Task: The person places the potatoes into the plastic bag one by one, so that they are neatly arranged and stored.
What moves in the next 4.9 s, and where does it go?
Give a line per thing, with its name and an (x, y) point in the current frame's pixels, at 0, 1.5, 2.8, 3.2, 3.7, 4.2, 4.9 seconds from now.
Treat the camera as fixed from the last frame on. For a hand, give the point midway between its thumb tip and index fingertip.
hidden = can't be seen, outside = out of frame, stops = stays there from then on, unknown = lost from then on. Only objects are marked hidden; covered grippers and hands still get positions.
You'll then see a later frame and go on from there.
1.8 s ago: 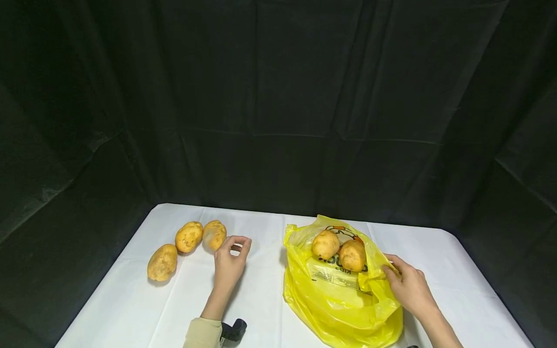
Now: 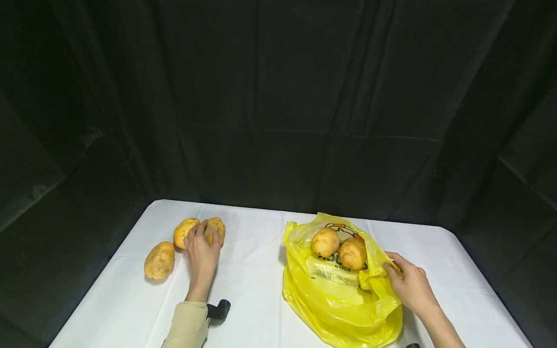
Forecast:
potato with a gray patch: (214, 232) (223, 232) (235, 233) (246, 234) (256, 239) (265, 244) (277, 249)
left hand: (226, 223) (235, 220) (245, 224) (255, 224) (265, 228) (274, 232) (285, 238)

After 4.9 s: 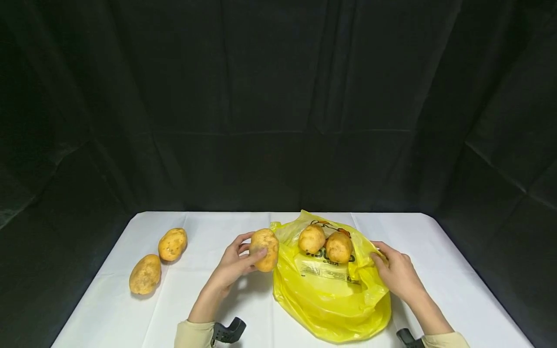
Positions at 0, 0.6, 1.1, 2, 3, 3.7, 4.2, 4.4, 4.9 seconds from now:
potato with a gray patch: (265, 249) (274, 254) (283, 254) (299, 259) (314, 266) (324, 271) (330, 274) (332, 275) (339, 278)
left hand: (272, 238) (282, 241) (291, 243) (306, 246) (321, 251) (331, 257) (337, 260) (339, 261) (345, 264)

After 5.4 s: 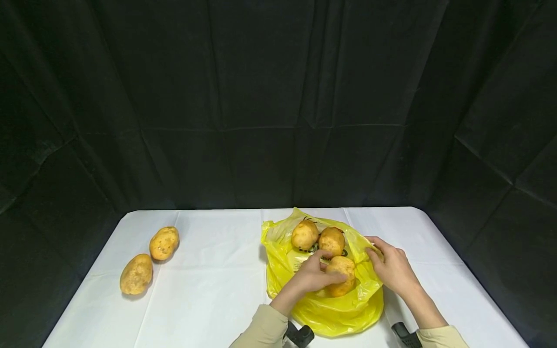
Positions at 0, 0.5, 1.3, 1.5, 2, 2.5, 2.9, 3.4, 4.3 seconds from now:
left hand: (346, 261) (347, 260) (342, 260) (338, 258) (328, 255) (313, 249) (300, 244) (289, 239) (264, 239)

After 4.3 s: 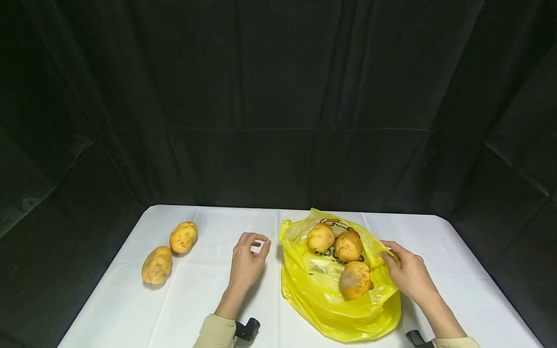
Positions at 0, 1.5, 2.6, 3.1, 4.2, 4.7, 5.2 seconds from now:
left hand: (280, 238) (242, 232) (218, 231) (214, 228) (213, 227) stops

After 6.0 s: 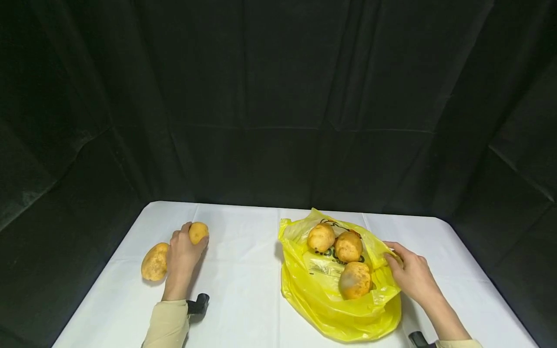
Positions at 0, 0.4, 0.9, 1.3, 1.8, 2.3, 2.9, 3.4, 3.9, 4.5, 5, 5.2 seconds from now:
golden oval potato: (197, 236) (208, 240) (219, 242) (229, 244) (239, 246) (250, 251) (256, 255) (264, 257) (272, 263) (281, 263) (289, 265) (292, 264)
left hand: (212, 228) (220, 229) (229, 230) (239, 232) (248, 235) (259, 240) (266, 242) (274, 245) (281, 249) (289, 250) (296, 251) (299, 250)

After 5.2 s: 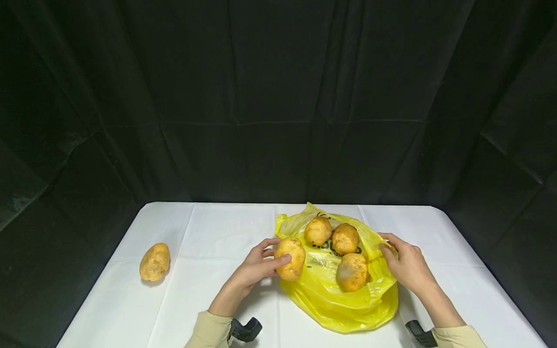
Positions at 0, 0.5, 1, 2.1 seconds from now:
golden oval potato: (290, 259) (300, 257) (307, 257) (320, 258)
left hand: (296, 245) (306, 243) (313, 243) (326, 245)

